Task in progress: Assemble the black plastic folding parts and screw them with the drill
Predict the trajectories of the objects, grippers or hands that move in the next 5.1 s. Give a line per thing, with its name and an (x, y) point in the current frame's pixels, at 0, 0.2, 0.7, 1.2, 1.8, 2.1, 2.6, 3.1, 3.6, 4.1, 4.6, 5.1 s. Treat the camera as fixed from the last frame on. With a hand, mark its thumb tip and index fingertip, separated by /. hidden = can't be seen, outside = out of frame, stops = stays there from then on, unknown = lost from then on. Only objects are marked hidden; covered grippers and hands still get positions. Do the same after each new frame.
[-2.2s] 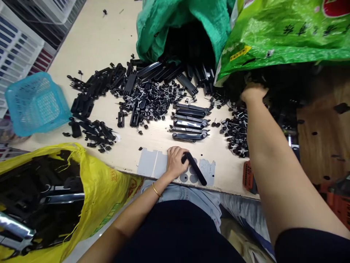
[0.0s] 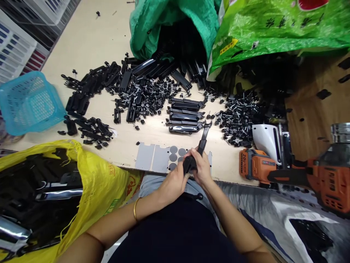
black hinged plastic arm: (188, 165) (189, 165) (197, 165) (194, 159) (182, 153) (183, 150) (182, 143) (181, 144) (182, 144) (181, 144) (176, 142) (173, 143)
long black forked plastic arm: (202, 142) (203, 144) (223, 151) (221, 151) (206, 152) (202, 154) (202, 154) (207, 153) (202, 153) (207, 154) (203, 158) (198, 156)
black knob screw: hidden hidden hidden hidden hidden hidden (238, 110) (201, 147) (198, 147) hidden hidden hidden
small black knob nut: hidden hidden hidden hidden hidden (137, 128) (141, 120) (159, 135) (166, 136) (166, 140) hidden hidden
left hand: (186, 174)/(186, 164) (187, 173)/(186, 167) (190, 170)/(193, 164) (187, 163)/(190, 158) (181, 153)/(187, 147) (184, 151)/(189, 146) (139, 130)/(147, 123) (156, 129)/(155, 128) (166, 136)/(166, 134) (167, 140)/(168, 138) (172, 154)/(163, 139) (171, 151)/(165, 137)
right hand: (192, 148)/(192, 155) (194, 147)/(193, 155) (210, 149)/(205, 152) (210, 147)/(203, 151) (188, 156)/(188, 148) (202, 146)/(201, 140) (232, 109)/(235, 109) (201, 147)/(203, 150) (198, 146)/(200, 152) (196, 153)/(196, 141) (179, 152)/(175, 137) (177, 146)/(164, 136)

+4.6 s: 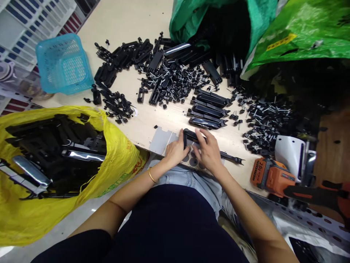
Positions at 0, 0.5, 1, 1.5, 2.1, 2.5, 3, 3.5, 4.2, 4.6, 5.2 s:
black hinged plastic arm: (193, 136) (189, 136) (204, 145) (204, 144) (197, 161) (198, 182) (211, 166) (203, 135) stops
long black forked plastic arm: (223, 156) (217, 153) (223, 157) (225, 156) (217, 173) (217, 193) (232, 169) (213, 135) (206, 131) stops
flat black plastic arm: (212, 73) (212, 73) (212, 73) (212, 73) (212, 73) (212, 73) (212, 73) (214, 70) (223, 159) (218, 157) (218, 164)
short black plastic link: (141, 94) (141, 94) (141, 94) (141, 94) (141, 94) (141, 94) (141, 94) (141, 94) (140, 94) (144, 109) (191, 147)
left hand: (187, 146)/(181, 129) (186, 143)/(182, 128) (199, 149)/(203, 135) (193, 157)/(207, 137) (196, 167)/(208, 158) (213, 213)/(212, 179) (227, 182)/(227, 151) (216, 145)/(222, 133) (146, 94)/(138, 93) (152, 110)/(149, 104) (189, 151)/(196, 136)
right hand: (196, 145)/(197, 129) (194, 140)/(183, 127) (211, 155)/(217, 141) (212, 153)/(212, 140) (215, 179)/(224, 177) (210, 203)/(215, 206) (212, 142)/(211, 124) (216, 69)/(225, 72) (235, 159)/(231, 154) (236, 149)/(244, 154) (220, 157)/(224, 142)

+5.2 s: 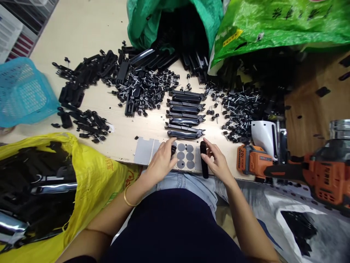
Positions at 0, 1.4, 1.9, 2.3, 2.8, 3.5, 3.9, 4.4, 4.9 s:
flat black plastic arm: (204, 159) (187, 151) (186, 150) (186, 151) (185, 152) (189, 159) (189, 160) (192, 160) (187, 150)
short black plastic link: (173, 150) (178, 147) (178, 147) (178, 148) (179, 149) (176, 150) (176, 150) (175, 161) (175, 172)
long black forked plastic arm: hidden hidden hidden hidden hidden hidden hidden (255, 101) (220, 156)
left hand: (172, 154)/(176, 138) (179, 148)/(180, 142) (179, 148)/(179, 142) (179, 150)/(181, 143) (181, 148)/(183, 142) (178, 151)/(181, 142) (177, 151)/(180, 143) (188, 156)/(190, 156) (183, 153)/(185, 148)
right hand: (202, 153)/(203, 138) (183, 151)/(182, 145) (183, 150)/(182, 145) (182, 151)/(182, 144) (185, 153)/(182, 143) (197, 144)/(192, 140) (233, 85)/(237, 83) (273, 99)/(270, 100) (217, 143)/(226, 146)

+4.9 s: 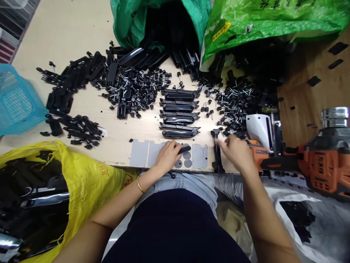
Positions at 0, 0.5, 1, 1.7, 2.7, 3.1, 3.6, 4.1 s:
flat black plastic arm: (183, 150) (186, 155) (185, 158) (187, 162) (181, 148) stops
short black plastic link: (172, 173) (185, 190) hidden hidden hidden (164, 156) stops
long black forked plastic arm: (217, 153) (209, 139) (200, 138) (203, 141) (204, 159) (204, 159) (205, 159) (206, 160)
black knob screw: hidden hidden hidden hidden (215, 108) (203, 146) (195, 152) hidden
small black knob nut: hidden hidden hidden hidden hidden (140, 114) (159, 140) (164, 144)
left hand: (179, 153)/(182, 147) (190, 161)/(187, 154) (180, 166)/(179, 160) (179, 166)/(181, 164) (170, 142)/(176, 136) (141, 116)/(143, 116) (158, 138)/(157, 136) (164, 144)/(166, 142)
right hand: (213, 141)/(222, 142) (201, 138)/(195, 143) (192, 138)/(192, 150) (194, 141)/(194, 152) (212, 108)/(210, 106) (202, 146)/(204, 142) (193, 154)/(191, 150) (194, 160)/(193, 148)

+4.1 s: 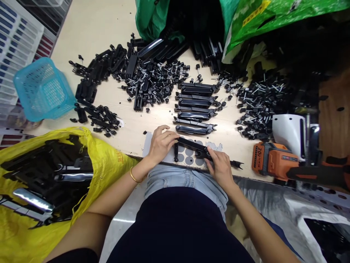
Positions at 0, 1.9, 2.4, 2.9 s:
flat black plastic arm: (192, 145) (219, 207) (193, 145) (194, 140)
long black forked plastic arm: (221, 160) (253, 214) (202, 145) (201, 136)
orange and black cordless drill: (318, 176) (318, 176) (348, 177) (307, 110)
left hand: (177, 139)/(180, 137) (237, 226)/(228, 181) (210, 156)/(213, 144) (222, 109)/(210, 89)
right hand: (206, 159)/(207, 146) (194, 169)/(185, 150) (317, 173)/(328, 151) (266, 121)/(261, 113)

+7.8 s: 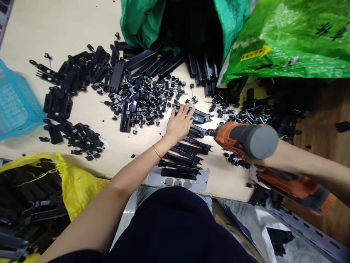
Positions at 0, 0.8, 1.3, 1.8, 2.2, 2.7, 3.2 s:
orange and black cordless drill: (265, 159) (256, 156) (273, 177) (293, 200) (298, 222) hidden hidden
black knob screw: hidden hidden hidden hidden hidden (229, 125) (225, 117)
left hand: (191, 120)/(195, 106) (191, 120)/(195, 106) (193, 121)/(196, 107) (200, 136)/(202, 134) (201, 139)/(202, 138) (224, 129)/(223, 130) (220, 120)/(220, 122)

